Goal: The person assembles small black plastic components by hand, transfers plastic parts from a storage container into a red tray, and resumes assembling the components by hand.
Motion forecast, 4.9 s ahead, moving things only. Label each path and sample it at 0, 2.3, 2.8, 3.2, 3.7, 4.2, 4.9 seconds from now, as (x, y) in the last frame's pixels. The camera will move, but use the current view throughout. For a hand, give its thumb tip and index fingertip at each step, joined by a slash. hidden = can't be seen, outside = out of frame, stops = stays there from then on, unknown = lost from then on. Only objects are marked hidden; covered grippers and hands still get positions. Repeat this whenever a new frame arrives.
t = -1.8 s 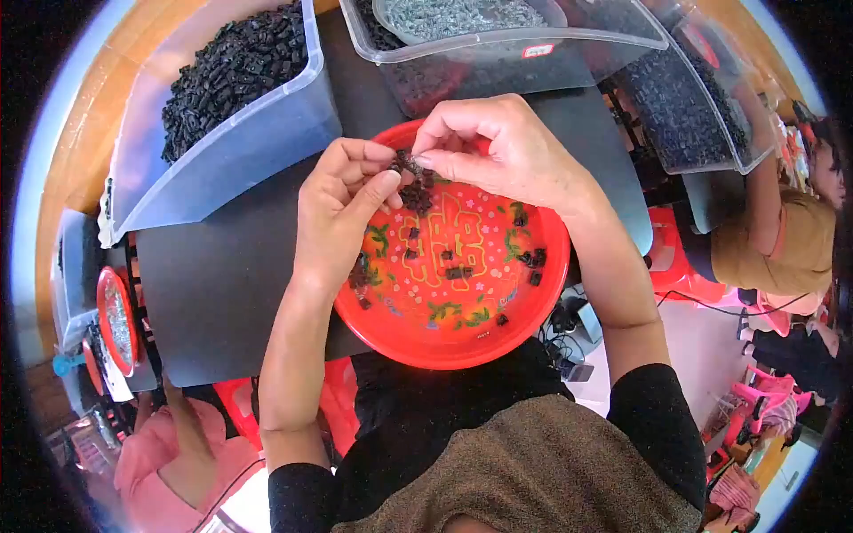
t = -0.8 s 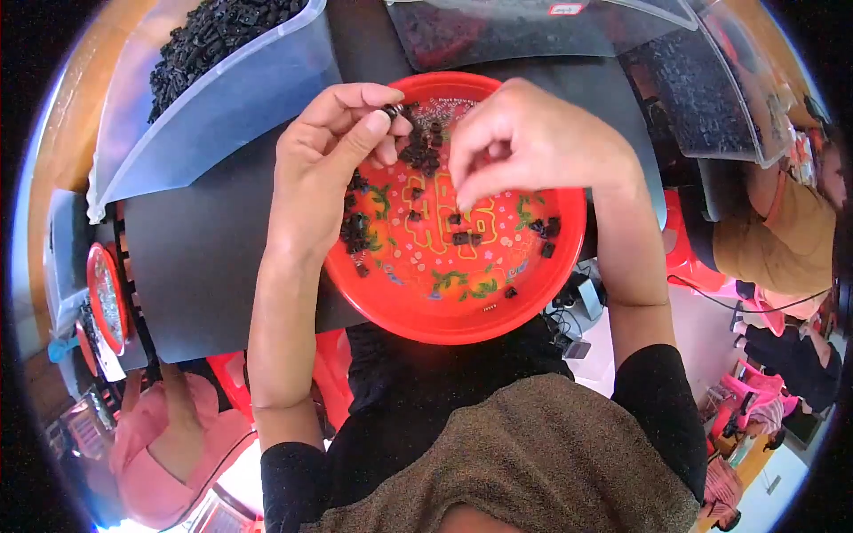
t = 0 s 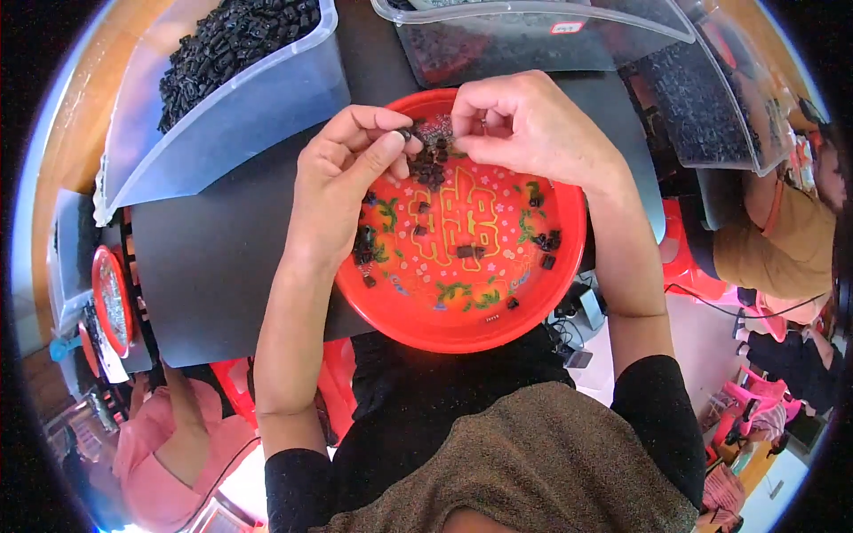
black plastic barrel housing: (404, 135) (441, 139) (426, 145) (429, 150) (426, 152) (424, 166) (437, 169)
left hand: (397, 138)/(403, 123) (425, 148)/(427, 137) (415, 155)/(410, 149) (416, 158)/(415, 150) (415, 160)/(411, 154) (415, 172)/(409, 169) (420, 169)/(416, 164)
right hand: (469, 148)/(475, 138) (448, 137)/(440, 137) (442, 143)/(434, 146) (442, 151)/(437, 151) (437, 153)/(435, 156) (432, 171)/(436, 171) (442, 175)/(453, 170)

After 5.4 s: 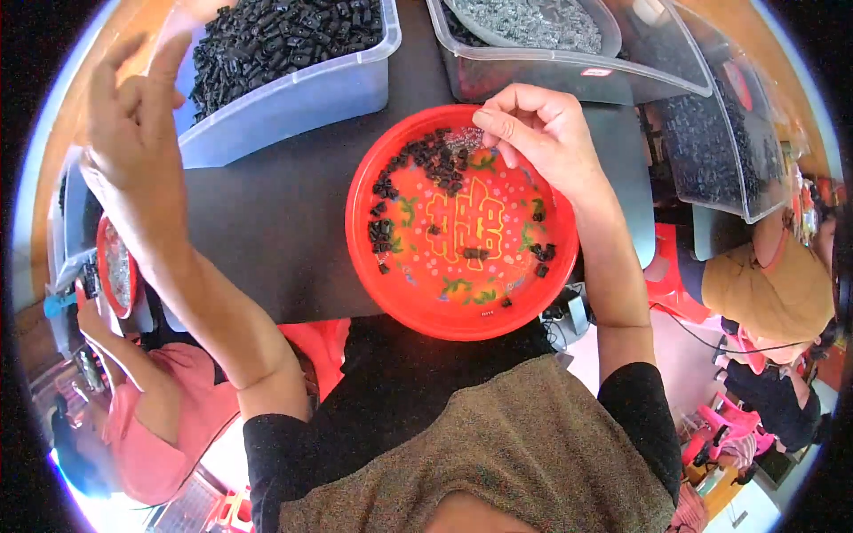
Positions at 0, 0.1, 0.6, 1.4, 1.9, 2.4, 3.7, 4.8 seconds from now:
black plastic barrel housing: (471, 253) (471, 253) (471, 253) (453, 241) (442, 233) (430, 224) hidden (412, 167)
left hand: (170, 57)/(161, 50) (193, 74)/(193, 73) (443, 243)/(437, 236) (459, 254)/(464, 238) (439, 240)/(448, 224) (426, 226)/(434, 209) (437, 226)/(427, 219) (403, 166)/(413, 159)
right hand: (477, 117)/(480, 126) (479, 116)/(481, 124) (473, 120)/(476, 125) (476, 115)/(478, 125) (529, 153)/(526, 145) (493, 151)/(493, 146) (451, 252)/(448, 206) (460, 232)/(437, 215)

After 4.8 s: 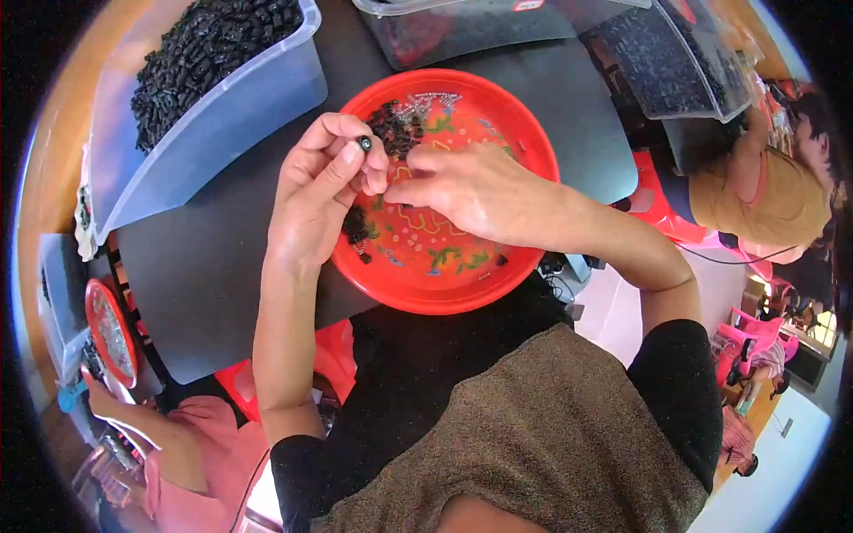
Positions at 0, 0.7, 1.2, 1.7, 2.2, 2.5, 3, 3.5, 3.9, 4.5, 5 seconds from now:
black plastic barrel housing: (364, 143) (362, 139) (379, 146) (389, 152) (393, 155) (395, 154) (391, 154) (381, 150) (135, 77) hidden hidden
left hand: (354, 144)/(363, 135) (353, 143)/(362, 131) (375, 150)/(378, 138) (387, 159)/(384, 149) (388, 159)/(385, 152) (388, 158)/(384, 153) (387, 161)/(381, 157) (366, 158)/(360, 150) (106, 99)/(92, 75) (382, 201)/(375, 184) (429, 219)/(421, 202)
right hand: (434, 201)/(406, 191) (419, 219)/(426, 207) (397, 145)/(396, 142) (408, 156)/(407, 162) (410, 149)/(406, 162) (409, 150)/(404, 162) (405, 157)/(412, 163) (422, 137)/(422, 142) (533, 188)/(539, 175) (517, 223)/(525, 201) (466, 193)/(464, 176)

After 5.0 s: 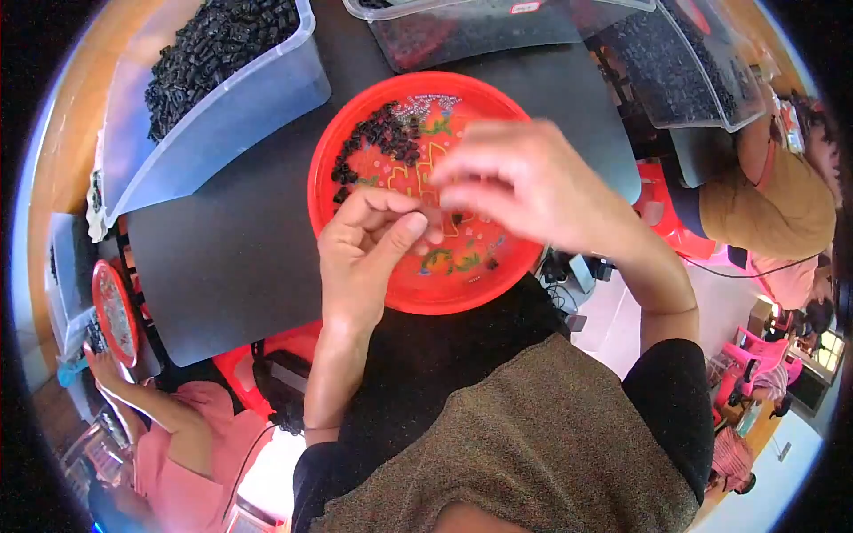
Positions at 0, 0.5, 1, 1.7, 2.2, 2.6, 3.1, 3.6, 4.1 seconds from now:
small black plastic plunger: (457, 217) (457, 217) (457, 217) (457, 217) (456, 215) (437, 195) (421, 201) hidden hidden
left hand: (419, 219)/(412, 202) (399, 206)/(396, 180) (400, 202)/(398, 189) (407, 212)/(410, 196) (392, 202)/(393, 187) (410, 205)/(407, 192) (404, 209)/(404, 196) (399, 211)/(397, 202) (380, 203)/(381, 197)
right hand: (454, 195)/(454, 178) (440, 118)/(431, 112) (439, 159)/(442, 155) (430, 199)/(416, 171) (463, 224)/(468, 210) (443, 208)/(450, 195) (433, 211)/(434, 195) (438, 207)/(436, 209) (427, 208)/(427, 211)

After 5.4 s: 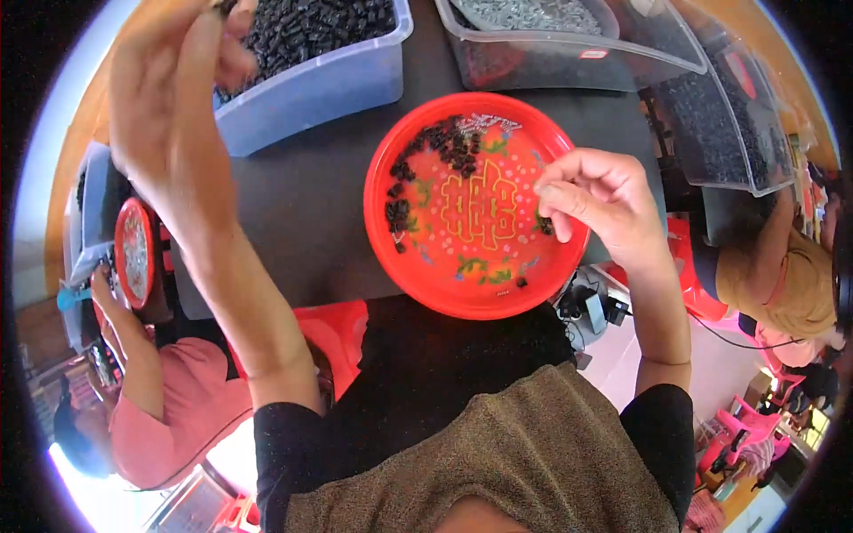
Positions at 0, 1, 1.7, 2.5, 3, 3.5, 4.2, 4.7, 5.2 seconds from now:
black plastic barrel housing: hidden hidden (423, 221) (435, 202) (455, 201) (466, 198) (481, 200) (465, 199) (482, 210)
small black plastic plunger: hidden hidden hidden hidden hidden hidden hidden (548, 196) (525, 199)
left hand: (215, 30)/(213, 16) (409, 214)/(410, 201) (420, 230)/(419, 217) (432, 209)/(435, 197) (448, 205)/(450, 185) (458, 204)/(454, 191) (478, 205)/(474, 195) (458, 201)/(454, 191) (476, 213)/(474, 198)
right hand: (542, 194)/(537, 194) (572, 165)/(572, 159) (535, 143)/(533, 137) (552, 187)/(551, 181) (546, 191)/(551, 184) (487, 197)/(474, 158) (493, 202)/(467, 114) (560, 207)/(561, 195) (530, 211)/(532, 201)

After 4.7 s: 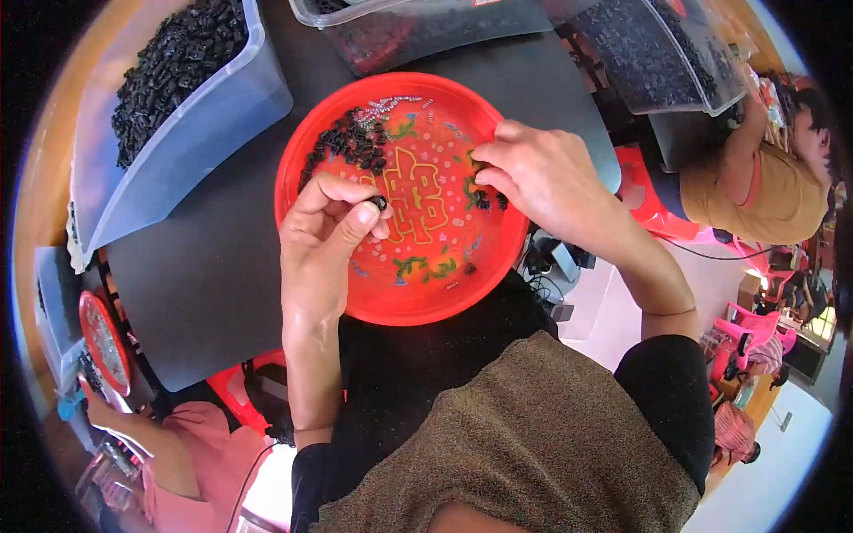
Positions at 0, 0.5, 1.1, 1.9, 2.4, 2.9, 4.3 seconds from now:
black plastic barrel housing: (378, 203) (401, 207) (399, 203) (401, 222) (414, 225) (415, 226) (267, 233)
small black plastic plunger: (477, 167) (446, 181) (409, 197) (410, 215) (420, 222) (421, 223) hidden
left hand: (371, 207)/(363, 197) (395, 213)/(389, 197) (391, 209)/(390, 193) (395, 228)/(390, 219) (403, 232)/(399, 223) (407, 235)/(402, 229) (280, 212)/(266, 191)
right hand: (492, 175)/(490, 161) (455, 194)/(455, 182) (419, 199)/(378, 142) (423, 222)/(419, 224) (425, 226)/(434, 230) (425, 229)/(431, 230) (386, 190)/(358, 193)

